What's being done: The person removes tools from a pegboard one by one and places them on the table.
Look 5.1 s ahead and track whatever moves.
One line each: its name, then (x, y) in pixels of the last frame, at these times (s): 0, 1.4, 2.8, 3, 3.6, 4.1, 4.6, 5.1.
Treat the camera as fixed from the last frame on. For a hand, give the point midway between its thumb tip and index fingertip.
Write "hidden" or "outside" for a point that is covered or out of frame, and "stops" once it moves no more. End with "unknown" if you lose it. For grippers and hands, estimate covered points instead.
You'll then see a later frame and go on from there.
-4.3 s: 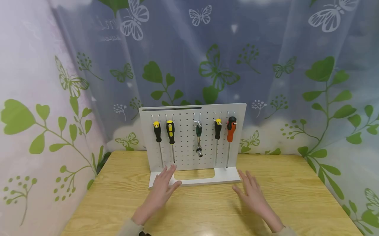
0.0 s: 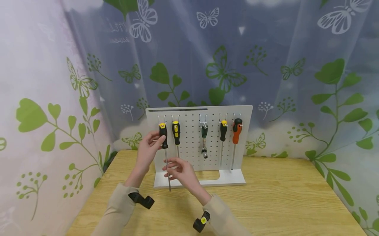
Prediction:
long black screwdriver with yellow cap: (165, 146) (186, 165) (214, 196) (215, 200) (214, 205) (210, 205) stops
left hand: (165, 133) (185, 152) (212, 182) (213, 186) (213, 191) (209, 191) stops
right hand: (167, 162) (186, 180) (212, 209) (214, 213) (214, 216) (210, 215) stops

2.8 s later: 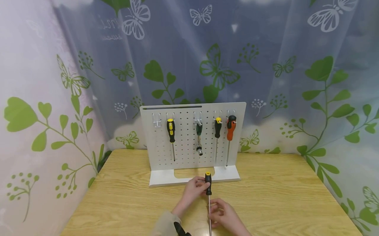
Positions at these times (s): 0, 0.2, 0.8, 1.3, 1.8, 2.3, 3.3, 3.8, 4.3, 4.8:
long black screwdriver with yellow cap: (209, 193) (211, 197) (210, 201) (206, 202) stops
left hand: (207, 179) (208, 182) (208, 188) (204, 188) (202, 186) (203, 186) (185, 163) (171, 144) (168, 134) (169, 131)
right hand: (208, 205) (209, 209) (210, 213) (206, 212) (205, 212) (207, 210) (206, 176) (191, 163) (180, 152) (175, 150)

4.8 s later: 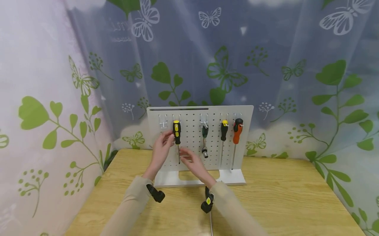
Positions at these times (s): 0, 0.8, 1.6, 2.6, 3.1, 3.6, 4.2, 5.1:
screwdriver with black and yellow patterned handle: (178, 141) (178, 143) (178, 147) (190, 155) (203, 167) (213, 181) (223, 193) (227, 205)
left hand: (175, 132) (177, 133) (177, 136) (188, 142) (200, 153) (210, 165) (219, 179) (227, 199)
right hand: (181, 151) (179, 155) (179, 161) (190, 167) (203, 177) (213, 189) (222, 202) (227, 216)

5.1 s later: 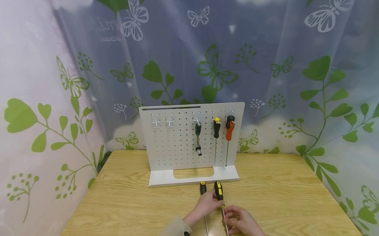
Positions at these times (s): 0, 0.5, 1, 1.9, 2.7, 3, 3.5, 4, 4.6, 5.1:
green-handled ratchet wrench: (198, 138) (198, 138) (198, 138) (198, 138) (198, 138) (198, 138) (198, 138) (199, 140) (200, 144) (203, 146)
left hand: (221, 195) (219, 194) (217, 192) (213, 185) (196, 153) (192, 140) (195, 129) (197, 130) (199, 131) (201, 132)
right hand: (222, 212) (220, 211) (219, 211) (223, 199) (214, 168) (209, 155) (202, 144) (201, 147) (202, 150) (204, 153)

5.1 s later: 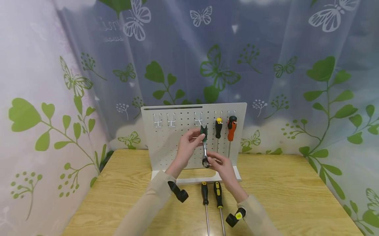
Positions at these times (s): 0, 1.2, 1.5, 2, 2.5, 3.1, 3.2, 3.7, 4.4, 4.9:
green-handled ratchet wrench: (204, 146) (228, 179) (231, 188) (236, 196) (237, 197) (236, 200) stops
left hand: (203, 132) (225, 162) (228, 169) (233, 177) (234, 179) (233, 185) (233, 186) stops
right hand: (206, 153) (228, 185) (231, 194) (236, 201) (237, 202) (235, 201) stops

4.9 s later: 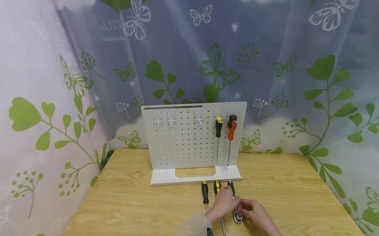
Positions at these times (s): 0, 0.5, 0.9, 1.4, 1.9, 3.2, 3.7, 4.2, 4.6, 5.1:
left hand: (232, 188) (232, 188) (230, 182) (221, 166) (214, 148) (213, 133) (216, 130) (217, 132) (218, 132) (220, 134)
right hand: (234, 200) (235, 200) (236, 197) (236, 183) (230, 162) (218, 151) (217, 154) (219, 158) stops

